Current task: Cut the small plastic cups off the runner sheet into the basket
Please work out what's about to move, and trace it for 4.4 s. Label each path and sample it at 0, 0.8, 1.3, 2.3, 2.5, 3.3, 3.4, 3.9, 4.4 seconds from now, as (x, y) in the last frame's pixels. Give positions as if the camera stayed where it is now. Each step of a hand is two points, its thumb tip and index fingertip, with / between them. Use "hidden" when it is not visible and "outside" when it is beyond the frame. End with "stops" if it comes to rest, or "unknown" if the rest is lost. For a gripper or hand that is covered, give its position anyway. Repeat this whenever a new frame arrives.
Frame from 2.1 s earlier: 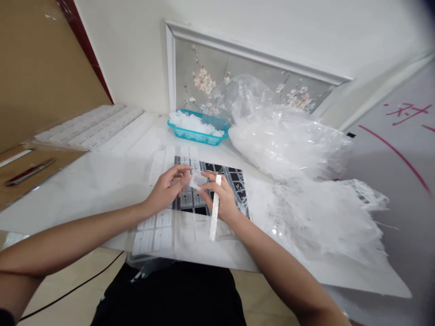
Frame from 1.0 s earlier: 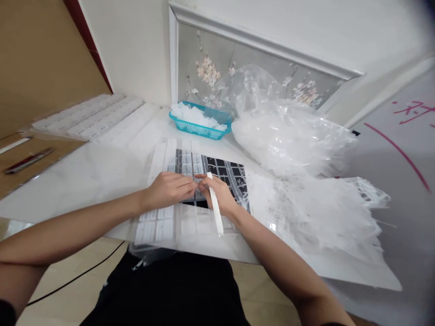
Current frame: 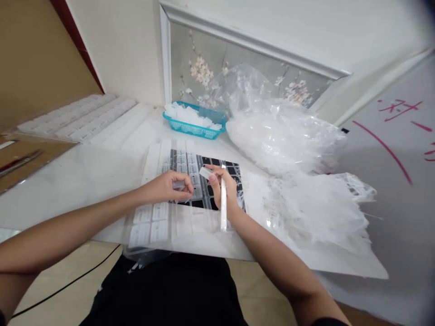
white craft knife: (224, 199) (206, 207) (207, 201) (241, 179) (231, 198) (229, 202) (230, 202) (229, 184) (224, 197)
small clear plastic cup piece: (205, 173) (187, 184) (191, 179) hidden hidden hidden hidden hidden hidden
left hand: (193, 193)/(190, 194) (181, 162)/(197, 172) (196, 184)/(202, 171) (210, 153)/(211, 150) (201, 195)/(208, 188) (201, 197)/(206, 198) (199, 186)/(202, 187) (170, 151)/(170, 150) (189, 193)/(194, 190)
right hand: (210, 175)/(210, 180) (182, 198)/(189, 190) (197, 180)/(194, 180) (211, 176)/(214, 180) (211, 197)/(216, 197) (209, 199)/(212, 202) (208, 199)/(212, 202) (205, 182)/(209, 183) (198, 198)/(204, 200)

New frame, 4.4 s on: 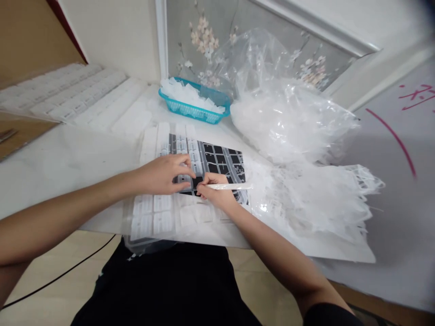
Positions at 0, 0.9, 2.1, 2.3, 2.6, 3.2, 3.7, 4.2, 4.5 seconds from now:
white craft knife: (227, 187) (224, 188) (210, 201) (210, 200) (223, 190) (257, 175) (234, 170) (228, 174) (227, 173)
small clear plastic cup piece: (165, 137) (155, 132) (194, 169) (198, 168) (206, 156) hidden hidden hidden hidden
left hand: (189, 183)/(194, 179) (152, 117)/(155, 122) (186, 150)/(200, 160) (196, 161)/(207, 158) (208, 160)/(209, 147) (217, 108)/(212, 95) (202, 176)/(211, 167) (201, 176)/(208, 173) (195, 149)/(194, 150)
right hand: (199, 187)/(205, 190) (197, 186)/(203, 189) (189, 182)/(193, 175) (196, 176)/(197, 173) (214, 160)/(208, 156) (244, 150)/(231, 147) (208, 172)/(214, 173) stops

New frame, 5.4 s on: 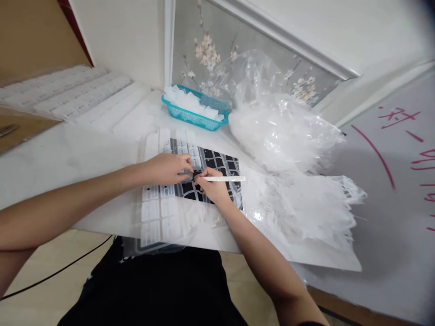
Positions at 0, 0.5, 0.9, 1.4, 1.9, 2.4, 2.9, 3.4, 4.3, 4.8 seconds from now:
white craft knife: (222, 178) (218, 178) (221, 182) (209, 199) (211, 198) (206, 195) (207, 181) (237, 168) (225, 168) (227, 171)
small clear plastic cup piece: hidden hidden (163, 131) (191, 167) (197, 167) (205, 161) hidden hidden hidden hidden
small clear plastic cup piece: hidden hidden hidden hidden hidden hidden hidden hidden (200, 157) (181, 145)
left hand: (188, 176)/(192, 175) (193, 170)/(191, 173) (161, 114)/(167, 123) (197, 155)/(197, 159) (193, 152)/(199, 159) (206, 167)/(210, 160) (216, 103)/(214, 105) (207, 157)/(213, 154) (202, 154)/(202, 155) (190, 136)/(187, 138)
right hand: (197, 178)/(201, 181) (196, 179)/(201, 182) (199, 173)/(200, 176) (196, 175)/(195, 168) (200, 174)/(197, 173) (203, 169)/(197, 166) (213, 162)/(226, 146) (217, 164)/(216, 166) (209, 168)/(208, 170) (205, 164)/(205, 166)

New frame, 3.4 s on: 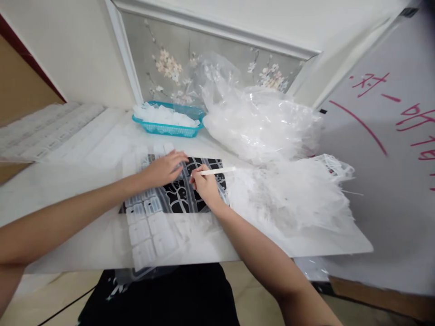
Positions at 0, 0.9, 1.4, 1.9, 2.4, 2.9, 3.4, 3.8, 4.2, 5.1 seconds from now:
white craft knife: (215, 171) (205, 173) (204, 176) (200, 177) (197, 176) (186, 197) (189, 198) (184, 199) (198, 186) (209, 181)
small clear plastic cup piece: hidden (176, 168) (151, 161) (143, 157) (133, 152) (164, 172) (170, 174) (171, 174) (178, 143) hidden
left hand: (183, 166)/(190, 162) (177, 164)/(177, 165) (159, 150)/(158, 152) (168, 182)/(175, 180) (137, 140)/(136, 144) (164, 158)/(165, 163) (163, 160)/(169, 164) (166, 161)/(177, 163) (180, 140)/(178, 132) (173, 180)/(173, 162)
right hand: (194, 171)/(194, 174) (188, 177)/(188, 179) (180, 174)/(182, 176) (179, 178)/(179, 181) (179, 180)/(180, 184) (169, 183)/(171, 165) (174, 178)/(171, 175) (173, 180)/(171, 180) (190, 164)/(192, 150) (196, 164)/(193, 164)

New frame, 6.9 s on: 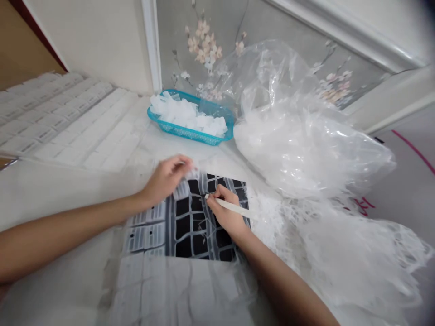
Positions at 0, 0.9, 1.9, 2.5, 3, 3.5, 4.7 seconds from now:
white craft knife: (231, 206) (215, 225) (218, 226) (232, 237) (236, 234) (237, 211) (223, 211)
small clear plastic cup piece: (184, 184) (191, 197) (204, 199) (216, 204) (218, 201) hidden hidden
left hand: (191, 167)/(193, 168) (195, 173)/(207, 183) (195, 206)/(200, 207) (177, 165)/(177, 167) (202, 207)/(209, 193) (198, 109)/(194, 85) (186, 199)/(193, 198)
right hand: (211, 197)/(221, 203) (192, 216)/(195, 200) (206, 202)/(201, 207) (225, 211)/(218, 214) (230, 208)/(221, 208) (233, 185)/(229, 172) (199, 203)/(206, 210)

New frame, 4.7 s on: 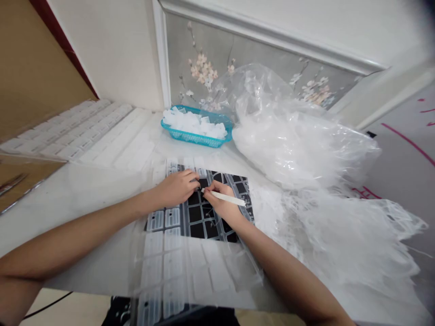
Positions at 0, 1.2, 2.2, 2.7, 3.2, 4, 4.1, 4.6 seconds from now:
white craft knife: (226, 197) (224, 199) (233, 187) (231, 185) (232, 185) (234, 186) (247, 191) (342, 232)
small clear plastic cup piece: hidden (163, 157) (184, 152) (195, 150) (189, 146) (178, 137) (188, 138) (254, 162)
left hand: (194, 189)/(200, 190) (165, 156)/(164, 152) (207, 175)/(211, 172) (202, 153)/(203, 155) (206, 168)/(211, 165) (174, 126)/(176, 135) (187, 124)/(187, 131) (263, 121)/(266, 143)
right hand: (205, 191)/(211, 197) (207, 192)/(210, 197) (216, 177)/(216, 181) (216, 178)/(217, 182) (217, 177)/(217, 180) (218, 171)/(217, 173) (236, 158)/(223, 154) (267, 189)/(269, 174)

